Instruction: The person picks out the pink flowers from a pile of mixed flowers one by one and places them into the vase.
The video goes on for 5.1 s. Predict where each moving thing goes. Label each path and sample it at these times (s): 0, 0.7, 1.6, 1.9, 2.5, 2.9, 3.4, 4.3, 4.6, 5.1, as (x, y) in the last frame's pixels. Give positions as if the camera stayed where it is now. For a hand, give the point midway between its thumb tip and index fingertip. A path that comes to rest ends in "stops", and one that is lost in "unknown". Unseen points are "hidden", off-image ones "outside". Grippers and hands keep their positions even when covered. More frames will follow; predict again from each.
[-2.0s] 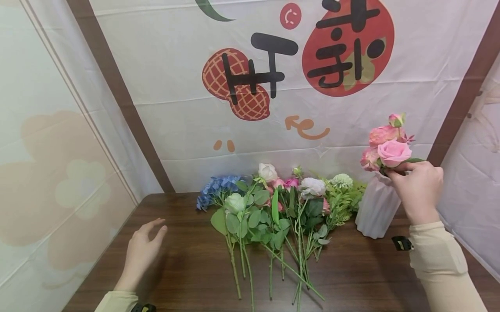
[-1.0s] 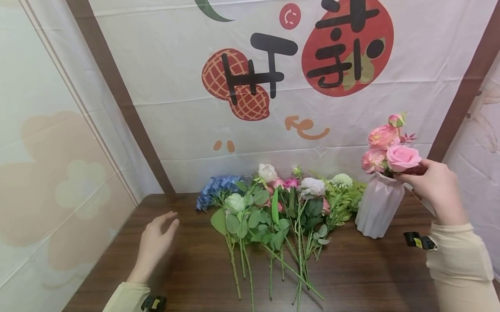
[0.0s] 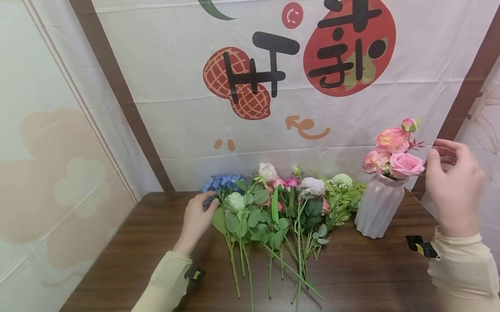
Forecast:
pink tulip with green leaf: (275, 206) (275, 206) (275, 206) (275, 206) (276, 206) (277, 205) (279, 203) (278, 191) (277, 187) (273, 182)
left hand: (207, 196) (234, 189) (261, 200) (262, 206) (261, 210) (260, 210) (268, 215) (269, 200) (267, 194) (262, 182)
right hand: (424, 144) (359, 154) (318, 168) (315, 168) (312, 171) (310, 172) (309, 173) (306, 174) (306, 174) (302, 173)

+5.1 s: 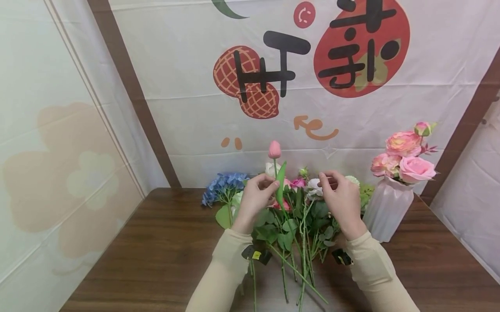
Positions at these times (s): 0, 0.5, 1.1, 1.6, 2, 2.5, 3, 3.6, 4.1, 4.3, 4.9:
pink tulip with green leaf: (280, 182) (275, 173) (266, 166) (274, 167) (280, 170) (285, 172) (288, 173) (289, 179) (297, 174) (300, 171) (304, 158)
left hand: (269, 182) (264, 176) (253, 168) (263, 170) (270, 172) (276, 174) (278, 175) (278, 175) (265, 179) (259, 181) (239, 189)
right hand: (309, 174) (303, 175) (296, 178) (289, 182) (284, 186) (285, 189) (288, 189) (291, 188) (303, 181) (307, 176) (313, 160)

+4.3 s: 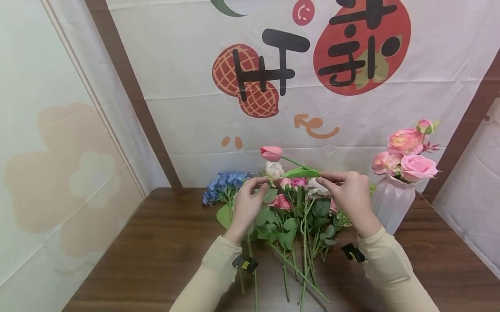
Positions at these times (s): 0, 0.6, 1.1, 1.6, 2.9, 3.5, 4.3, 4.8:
pink tulip with green leaf: (300, 170) (304, 158) (307, 139) (314, 129) (350, 120) (385, 100) (385, 134) (392, 150)
left hand: (259, 181) (239, 188) (222, 194) (199, 201) (183, 204) (181, 204) (180, 204) (178, 207)
right hand: (307, 176) (314, 159) (322, 144) (327, 133) (361, 128) (385, 121) (389, 147) (381, 145)

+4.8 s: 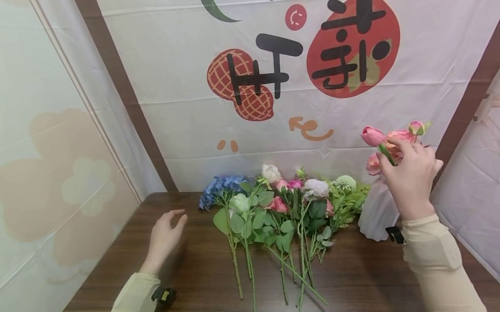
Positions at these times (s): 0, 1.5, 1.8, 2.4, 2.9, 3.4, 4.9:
pink tulip with green leaf: (385, 151) (390, 156) (390, 155) (390, 155) (394, 161) stops
right hand: (375, 146) (388, 150) (387, 151) (390, 152) (382, 165) (340, 170) (304, 187)

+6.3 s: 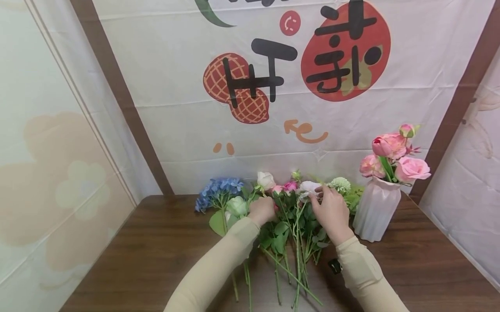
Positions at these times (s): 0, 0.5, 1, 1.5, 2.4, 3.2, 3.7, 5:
pink rosebud with leafy stem: (277, 190) (277, 190) (277, 188) (277, 186) (275, 161) (267, 158) (262, 161) (268, 167)
left hand: (265, 216) (265, 199) (272, 199) (267, 195) (264, 168) (259, 159) (251, 160) (253, 166)
right hand: (302, 193) (304, 192) (303, 192) (304, 191) (302, 188) (293, 181) (285, 176) (278, 178)

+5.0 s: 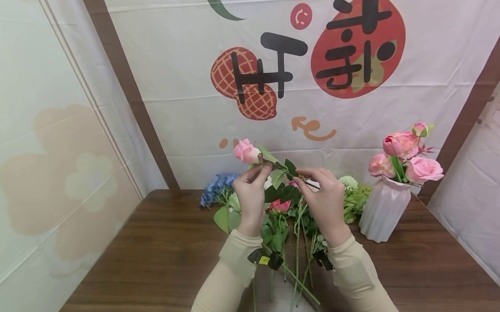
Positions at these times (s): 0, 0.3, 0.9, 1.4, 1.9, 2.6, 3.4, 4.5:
pink rosebud with leafy stem: (277, 165) (276, 165) (279, 166) (281, 163) (288, 154) (297, 143) (308, 131) (340, 122)
left hand: (261, 163) (261, 164) (264, 166) (258, 169) (237, 176) (219, 186) (202, 195) (187, 200)
right hand: (285, 175) (283, 178) (287, 178) (288, 177) (295, 165) (305, 151) (316, 140) (345, 137)

